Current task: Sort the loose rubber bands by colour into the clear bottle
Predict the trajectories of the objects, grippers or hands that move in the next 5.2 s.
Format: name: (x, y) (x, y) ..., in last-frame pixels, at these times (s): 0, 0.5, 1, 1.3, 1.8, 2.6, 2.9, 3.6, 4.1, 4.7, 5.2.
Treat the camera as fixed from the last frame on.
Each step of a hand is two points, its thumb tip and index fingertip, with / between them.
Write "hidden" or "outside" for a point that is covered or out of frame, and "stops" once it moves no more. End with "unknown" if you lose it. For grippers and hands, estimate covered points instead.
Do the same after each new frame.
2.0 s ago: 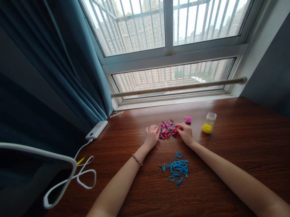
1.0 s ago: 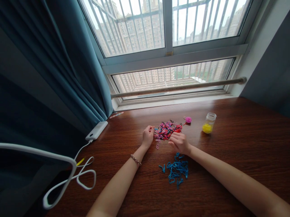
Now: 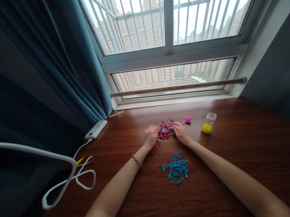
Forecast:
left hand: (158, 128)/(161, 130) (159, 130)/(162, 133) (155, 128)/(157, 126) (154, 127)/(155, 126) (168, 140)/(166, 146) (158, 132)/(162, 130) (159, 133)/(163, 131) (156, 130)/(157, 130) (155, 130)/(156, 130) (158, 133)/(162, 132) (155, 132)/(160, 129)
right hand: (173, 127)/(170, 126) (177, 125)/(173, 126) (174, 128)/(174, 127) (174, 135)/(175, 140) (174, 130)/(170, 128) (178, 124)/(174, 124) (178, 123)/(176, 122) (173, 142)/(170, 147) (171, 132)/(167, 128) (168, 136)/(165, 130) (171, 131)/(167, 128)

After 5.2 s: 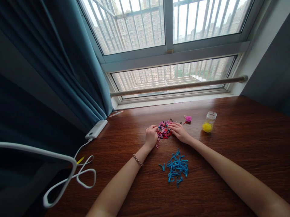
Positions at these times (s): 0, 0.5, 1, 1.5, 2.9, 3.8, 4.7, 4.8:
left hand: (155, 131)/(160, 129) (155, 128)/(156, 128) (154, 126)/(154, 127) (173, 142)/(172, 147) (158, 130)/(161, 128) (160, 131)/(161, 131) (152, 127)/(152, 126) (153, 128)/(153, 126)
right hand: (171, 131)/(167, 127) (176, 127)/(174, 127) (174, 134)/(169, 132) (174, 132)/(168, 131) (172, 132)/(165, 130) (173, 133)/(164, 128) (173, 132)/(167, 131) (171, 132)/(166, 130)

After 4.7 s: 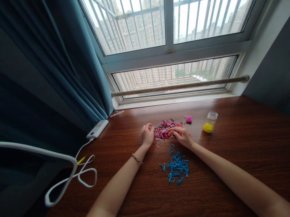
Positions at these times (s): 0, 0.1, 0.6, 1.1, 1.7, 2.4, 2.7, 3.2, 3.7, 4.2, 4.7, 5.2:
left hand: (153, 127)/(152, 126) (154, 128)/(154, 126) (162, 133)/(164, 131) (155, 129)/(155, 129) (162, 133)/(162, 133) (157, 128)/(157, 129) (156, 127)/(156, 128) (165, 133)/(165, 135) (162, 130)/(163, 132) (162, 131)/(164, 127) (162, 130)/(161, 123) (160, 128)/(161, 127)
right hand: (173, 132)/(168, 131) (172, 132)/(167, 130) (172, 129)/(167, 127) (172, 129)/(168, 127) (176, 129)/(175, 137) (170, 137)/(172, 143) (170, 137)/(170, 145) (178, 125)/(175, 133) (172, 123)/(169, 122) (171, 123)/(167, 123) (172, 122)/(173, 119) (172, 122)/(170, 123)

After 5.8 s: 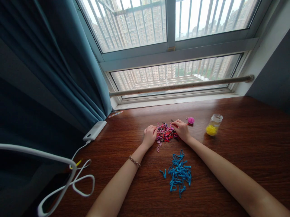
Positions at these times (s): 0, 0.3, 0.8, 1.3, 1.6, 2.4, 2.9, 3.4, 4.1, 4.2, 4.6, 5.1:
left hand: (157, 129)/(159, 130) (156, 129)/(159, 129) (155, 130)/(155, 129) (169, 140)/(171, 136) (177, 150)/(180, 148) (164, 133)/(164, 133) (166, 138)/(165, 141) (174, 151)/(169, 153) (155, 130)/(156, 128) (155, 130)/(156, 127) (156, 132)/(158, 129) (157, 132)/(159, 130)
right hand: (172, 125)/(171, 125) (172, 125)/(170, 125) (173, 125)/(171, 124) (173, 126)/(172, 126) (173, 127)/(170, 129) (166, 129)/(166, 129) (174, 126)/(169, 126) (173, 127)/(166, 126) (180, 124)/(175, 125) (179, 126)/(175, 126) (178, 127)/(177, 127) (176, 129)/(177, 127)

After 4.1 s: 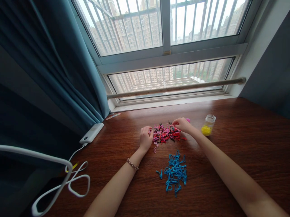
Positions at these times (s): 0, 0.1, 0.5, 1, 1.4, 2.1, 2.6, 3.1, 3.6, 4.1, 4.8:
left hand: (152, 131)/(153, 130) (152, 132)/(153, 128) (152, 133)/(154, 131) (154, 133)/(156, 132) (154, 133)/(156, 131) (154, 133)/(156, 132) (154, 133)/(156, 132) (161, 138)/(157, 127) (161, 139)/(161, 134) (152, 130)/(152, 126) (150, 131)/(148, 133)
right hand: (176, 125)/(172, 126) (176, 127)/(171, 127) (174, 128)/(173, 128) (172, 130)/(173, 128) (174, 130)/(174, 129) (173, 131)/(171, 132) (173, 130)/(171, 128) (176, 148)/(171, 145) (169, 136)/(168, 130) (171, 121)/(168, 118) (184, 123)/(180, 121)

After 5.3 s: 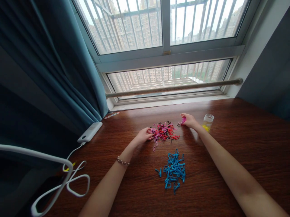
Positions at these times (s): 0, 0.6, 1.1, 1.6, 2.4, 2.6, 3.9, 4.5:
bunch of blue rubber bands: (174, 169) (174, 169) (174, 169) (174, 169) (172, 171) (173, 164) (180, 163) (177, 159)
clear bottle with yellow bands: (207, 123) (207, 123) (207, 123) (207, 123) (207, 123) (207, 123) (193, 144) (194, 152)
left hand: (154, 135)/(153, 131) (151, 134)/(149, 129) (158, 139)/(155, 134) (161, 138)/(163, 136) (168, 190)/(165, 168) (173, 175)/(172, 166) (178, 163)/(178, 162) (172, 153)/(173, 152)
right hand: (184, 123)/(180, 116) (184, 123)/(180, 123) (171, 130)/(172, 131) (172, 131)/(170, 132) (180, 182)/(175, 171) (179, 170)/(176, 165) (197, 153)/(192, 139) (200, 160)/(190, 147)

